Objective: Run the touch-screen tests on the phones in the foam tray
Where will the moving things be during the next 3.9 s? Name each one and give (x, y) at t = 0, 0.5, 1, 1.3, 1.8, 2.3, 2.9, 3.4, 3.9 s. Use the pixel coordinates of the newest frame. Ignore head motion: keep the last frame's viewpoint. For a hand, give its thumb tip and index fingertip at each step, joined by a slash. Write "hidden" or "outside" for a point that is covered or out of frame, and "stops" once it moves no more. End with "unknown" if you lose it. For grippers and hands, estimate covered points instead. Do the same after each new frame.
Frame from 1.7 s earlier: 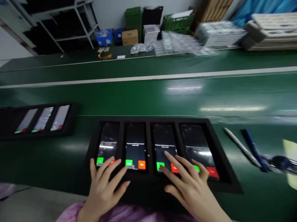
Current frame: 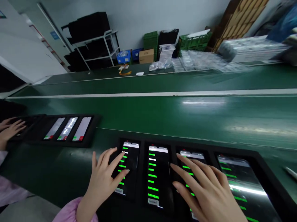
left hand: (122, 166)/(124, 154) (117, 139)/(120, 130) (115, 142)/(120, 133) stops
right hand: (176, 180)/(171, 165) (153, 156)/(150, 148) (172, 156)/(167, 151) (171, 176)/(168, 166) outside/(174, 210) outside/(157, 203) (144, 211)/(146, 195) (151, 170)/(149, 165) (158, 152)/(156, 148)

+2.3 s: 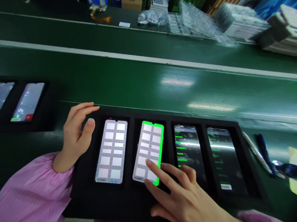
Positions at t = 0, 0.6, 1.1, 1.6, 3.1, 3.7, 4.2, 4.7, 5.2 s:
right hand: (148, 206)/(149, 182) (136, 197)/(136, 177) (144, 151)/(139, 144) (153, 130)/(147, 125) (169, 180)/(160, 161) (153, 168)/(147, 152) (153, 160)/(149, 145) (158, 146)/(150, 135) (154, 141)/(150, 131)

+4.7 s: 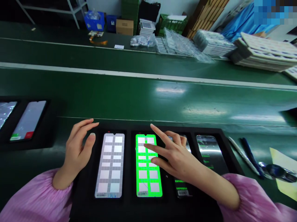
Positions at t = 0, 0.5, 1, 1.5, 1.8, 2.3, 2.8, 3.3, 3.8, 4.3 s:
left hand: (92, 132)/(98, 124) (92, 133)/(98, 125) (87, 124)/(96, 121) (89, 124)/(98, 122) stops
right hand: (153, 156)/(145, 145) (150, 151)/(146, 142) (120, 154)/(119, 144) (124, 143)/(120, 137) (121, 145)/(124, 138) (112, 197)/(119, 172) outside/(114, 195) (97, 213)/(97, 193) (85, 211)/(92, 187) (91, 191)/(95, 174)

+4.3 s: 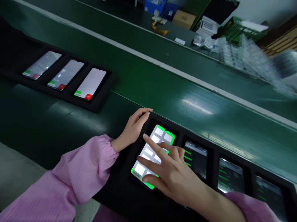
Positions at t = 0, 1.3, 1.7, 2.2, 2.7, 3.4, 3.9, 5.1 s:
right hand: (144, 176)/(139, 159) (157, 180)/(153, 159) (142, 197)/(142, 170) (171, 206)/(160, 178) (143, 187)/(141, 164) (172, 189)/(163, 168) (153, 170)/(148, 151) (163, 148)/(157, 137)

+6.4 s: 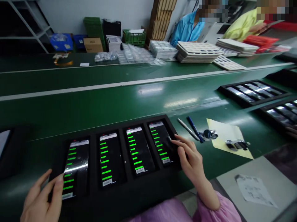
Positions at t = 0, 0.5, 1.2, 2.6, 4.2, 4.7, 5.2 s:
black foam tray with four phones: (123, 159) (123, 159) (123, 159) (123, 159) (123, 158) (115, 104) (143, 96)
right hand: (177, 147)/(169, 141) (165, 139)/(159, 132) (134, 141)/(135, 138) (132, 143)/(129, 139) (173, 145)/(169, 132) (159, 111)/(158, 106) (152, 126)/(153, 126)

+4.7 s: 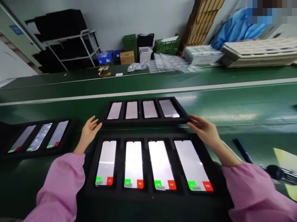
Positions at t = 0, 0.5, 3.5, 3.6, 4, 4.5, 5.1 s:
black foam tray with four phones: (142, 111) (173, 107) stops
clear plastic film: hidden hidden (149, 179) (147, 173) (153, 151) (157, 149) (157, 141)
left hand: (99, 125)/(94, 119) (116, 142)/(117, 138) (128, 173)/(137, 178) (129, 161)/(136, 165) (124, 141)/(123, 140) (133, 140)/(131, 139) (149, 143)/(150, 144)
right hand: (190, 124)/(189, 118) (180, 140)/(180, 141) unknown

